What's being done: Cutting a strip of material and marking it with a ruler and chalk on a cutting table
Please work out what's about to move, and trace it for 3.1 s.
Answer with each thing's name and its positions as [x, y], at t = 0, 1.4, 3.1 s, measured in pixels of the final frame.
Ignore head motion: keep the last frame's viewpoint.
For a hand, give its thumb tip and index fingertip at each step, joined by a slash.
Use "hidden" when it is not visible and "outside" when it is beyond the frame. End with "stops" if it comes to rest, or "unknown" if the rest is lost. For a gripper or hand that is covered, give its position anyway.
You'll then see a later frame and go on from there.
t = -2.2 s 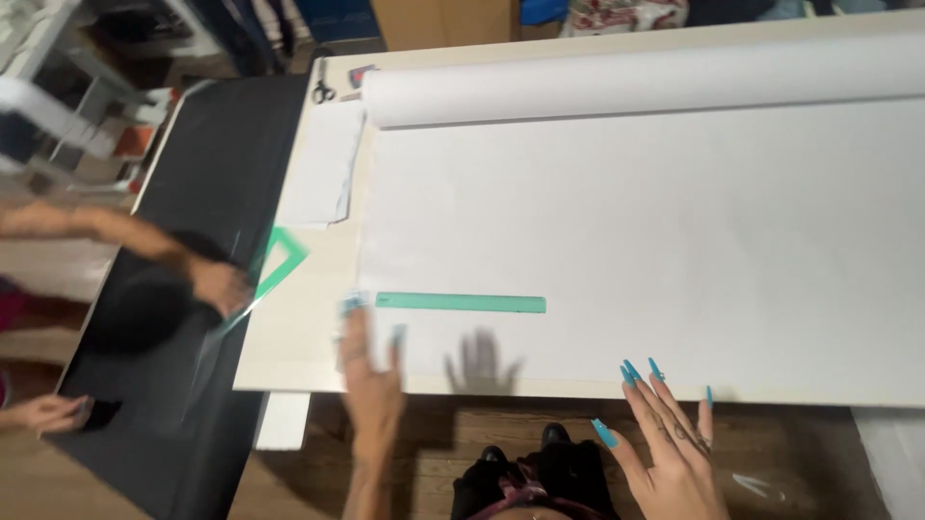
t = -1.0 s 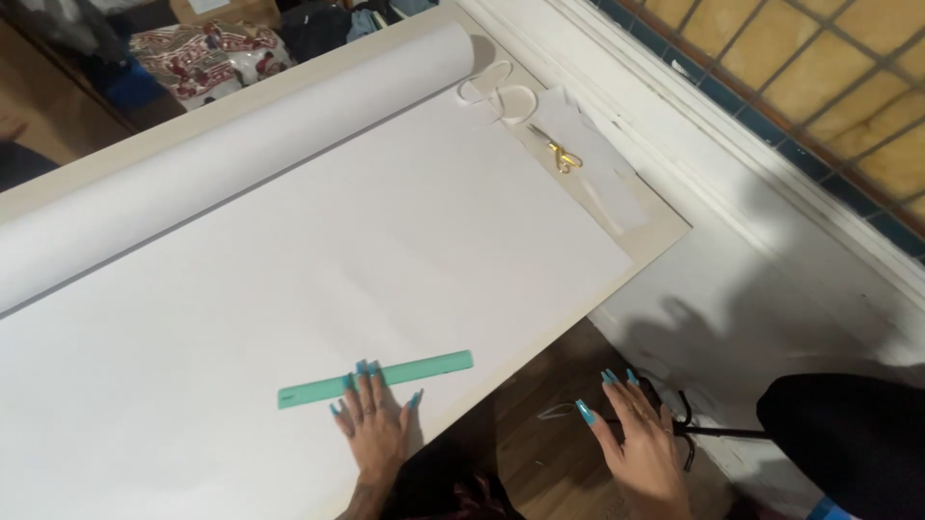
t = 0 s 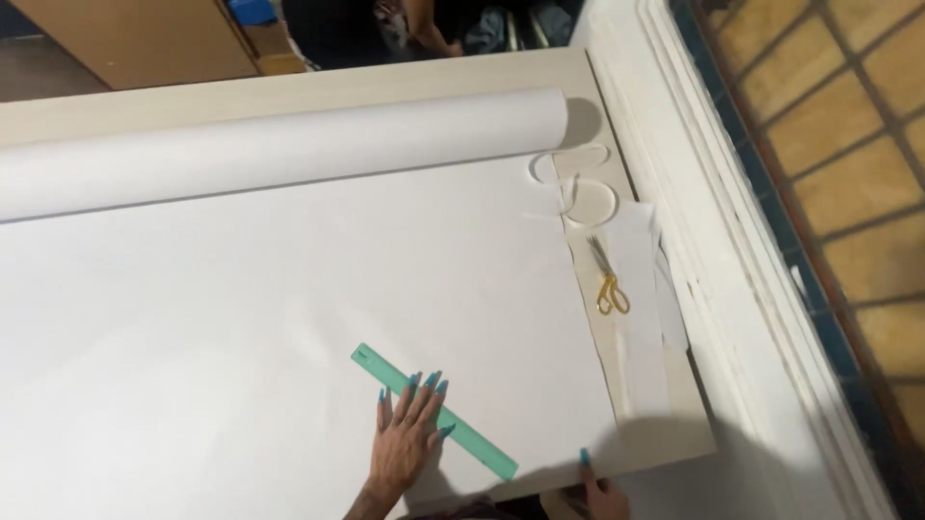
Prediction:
green plastic ruler: [434, 412] [427, 402] [401, 392]
left hand: [447, 427]/[442, 380] [435, 420]/[414, 388] [331, 483]/[301, 468]
right hand: [586, 441]/[578, 478] [545, 309]/[533, 253] [476, 285]/[494, 269]

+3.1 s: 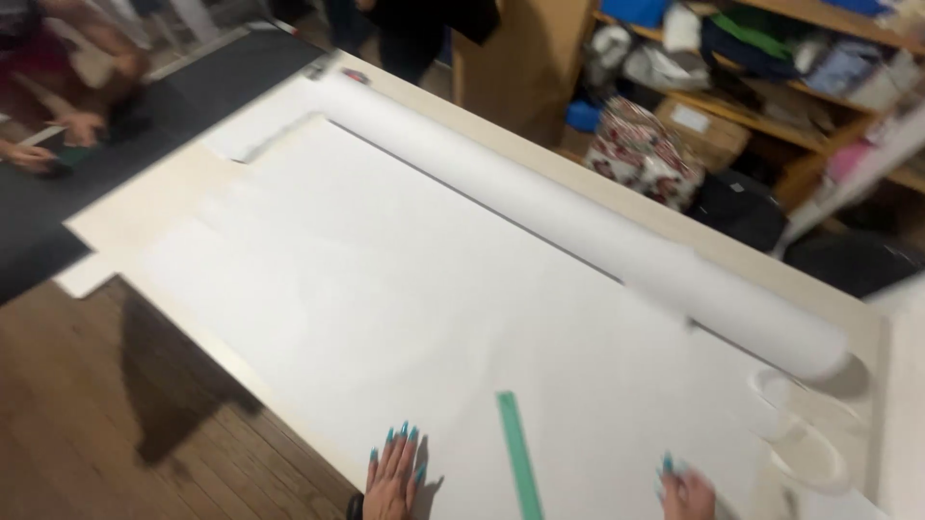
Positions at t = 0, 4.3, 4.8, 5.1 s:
red tailor's chalk: [356, 75] [327, 79] [223, 392] outside
right hand: [661, 430]/[682, 432] [325, 84]/[336, 77] [236, 396]/[223, 395] outside

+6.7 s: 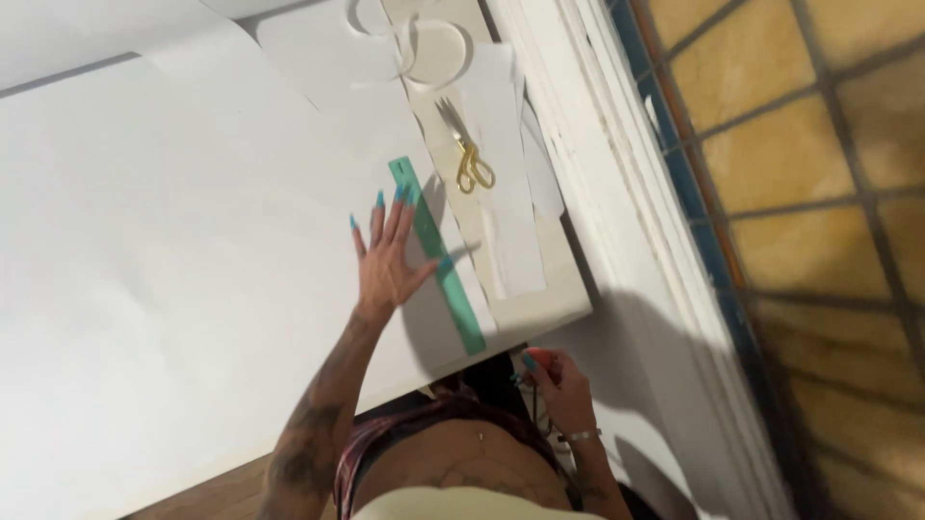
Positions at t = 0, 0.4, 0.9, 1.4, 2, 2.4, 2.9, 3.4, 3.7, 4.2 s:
green plastic ruler: [438, 256] [438, 253] [442, 252] [442, 249] [444, 252] [444, 248] [445, 247] [445, 245] [446, 249] [404, 264]
red tailor's chalk: [538, 357] [525, 305] [520, 297] [520, 290] [476, 202] [479, 197] [525, 291] [518, 296] [512, 331] [526, 317]
left hand: [443, 261]/[408, 205] [461, 289]/[427, 227] [460, 312]/[434, 254] [471, 320]/[444, 246] [472, 325]/[448, 246] [472, 321]/[446, 245] [473, 320]/[445, 245] [475, 318]/[447, 246] [476, 323]/[448, 247] [428, 297]/[401, 266]
right hand: [528, 362]/[531, 356] [522, 313]/[523, 307] [515, 305]/[518, 300] [514, 296]/[518, 295] [473, 206]/[473, 194] [478, 203]/[479, 191] [524, 296]/[522, 287] [513, 295]/[515, 290] [509, 336]/[507, 324] [529, 328]/[522, 313]

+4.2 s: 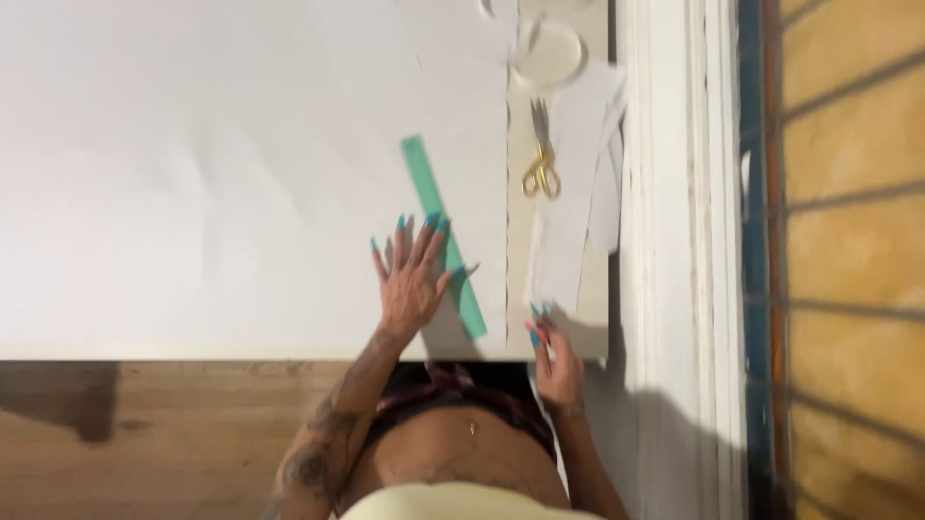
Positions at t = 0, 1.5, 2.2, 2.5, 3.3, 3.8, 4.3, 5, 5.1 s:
green plastic ruler: [444, 237] [492, 233] stops
red tailor's chalk: [538, 331] [540, 320] [510, 340] [510, 338] [528, 327] [524, 330] [520, 332] [528, 325] [537, 313]
left hand: [453, 272]/[440, 233] [499, 286]/[500, 217] [494, 287]/[493, 223] stops
right hand: [536, 342]/[535, 326] [536, 322]/[537, 311] [510, 341]/[512, 329] [510, 340]/[511, 332] [533, 330]/[529, 326] [528, 333]/[529, 332] [522, 335]/[523, 336] [529, 332]/[529, 329] [535, 318]/[536, 310]

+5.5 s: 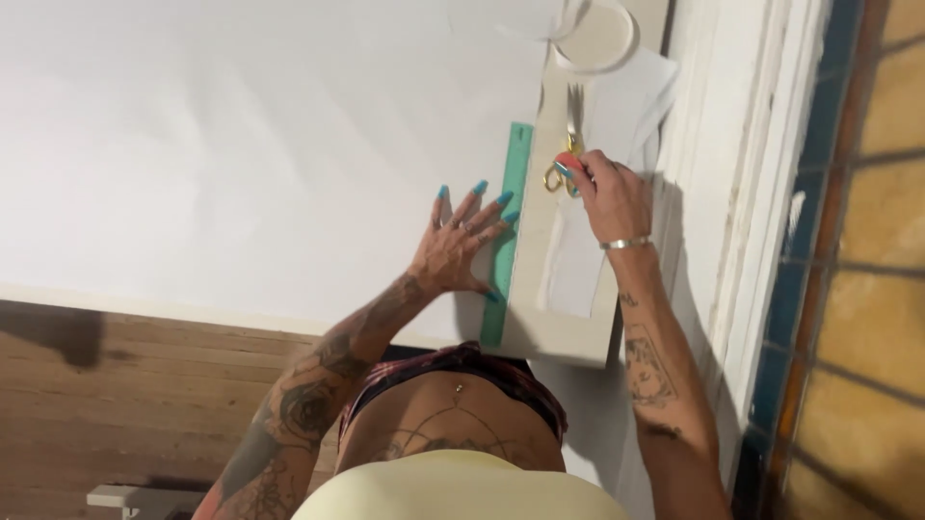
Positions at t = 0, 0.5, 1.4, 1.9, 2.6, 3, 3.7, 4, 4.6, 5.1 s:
red tailor's chalk: [567, 162] [539, 114] [525, 123] [531, 114] [543, 117] [546, 122] [556, 145] [560, 160] [564, 173] [564, 180]
left hand: [495, 294]/[511, 218] [491, 291]/[511, 212] [509, 255]/[525, 162] [512, 255]/[527, 158] [513, 255]/[528, 156] [506, 255]/[524, 156] [495, 259]/[513, 160] stops
right hand: [567, 174]/[578, 168] [546, 119]/[554, 116] [535, 126]/[537, 121] [539, 119]/[547, 113] [549, 121]/[556, 117] [553, 127]/[561, 122] [554, 147]/[576, 148] [563, 160]/[577, 159] [563, 175]/[586, 174] [567, 183]/[585, 182]

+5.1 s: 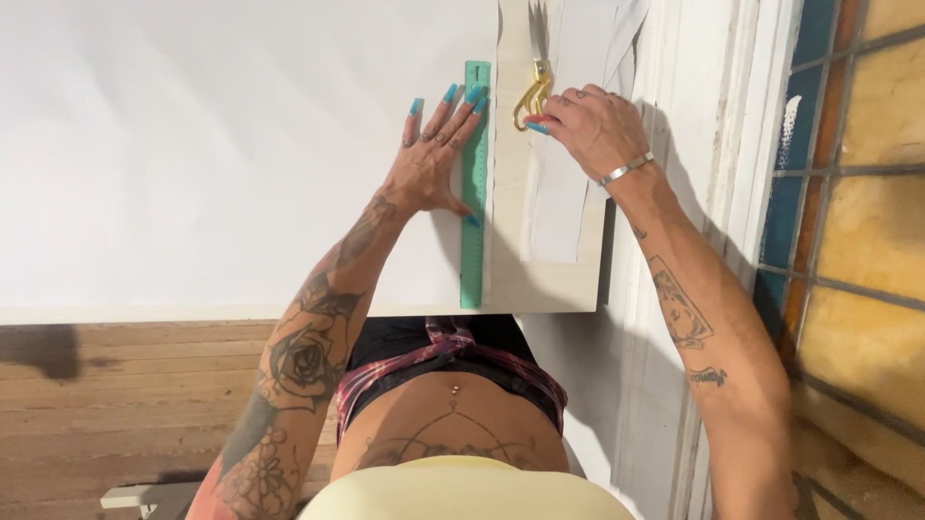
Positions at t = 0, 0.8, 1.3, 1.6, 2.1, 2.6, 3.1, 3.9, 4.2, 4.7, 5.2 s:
red tailor's chalk: [535, 121] [530, 119] [516, 82] [506, 59] [491, 53] [492, 52] [475, 52] [492, 52] [476, 49] [480, 51] [561, 26]
right hand: [538, 124]/[558, 120] [531, 121]/[553, 115] [509, 81]/[539, 84] [505, 59]/[531, 59] [501, 56]/[508, 49] [498, 59]/[507, 48] [482, 56]/[489, 47] [500, 58]/[505, 48] [485, 54]/[491, 45] [488, 55]/[495, 46] [561, 32]/[569, 31]

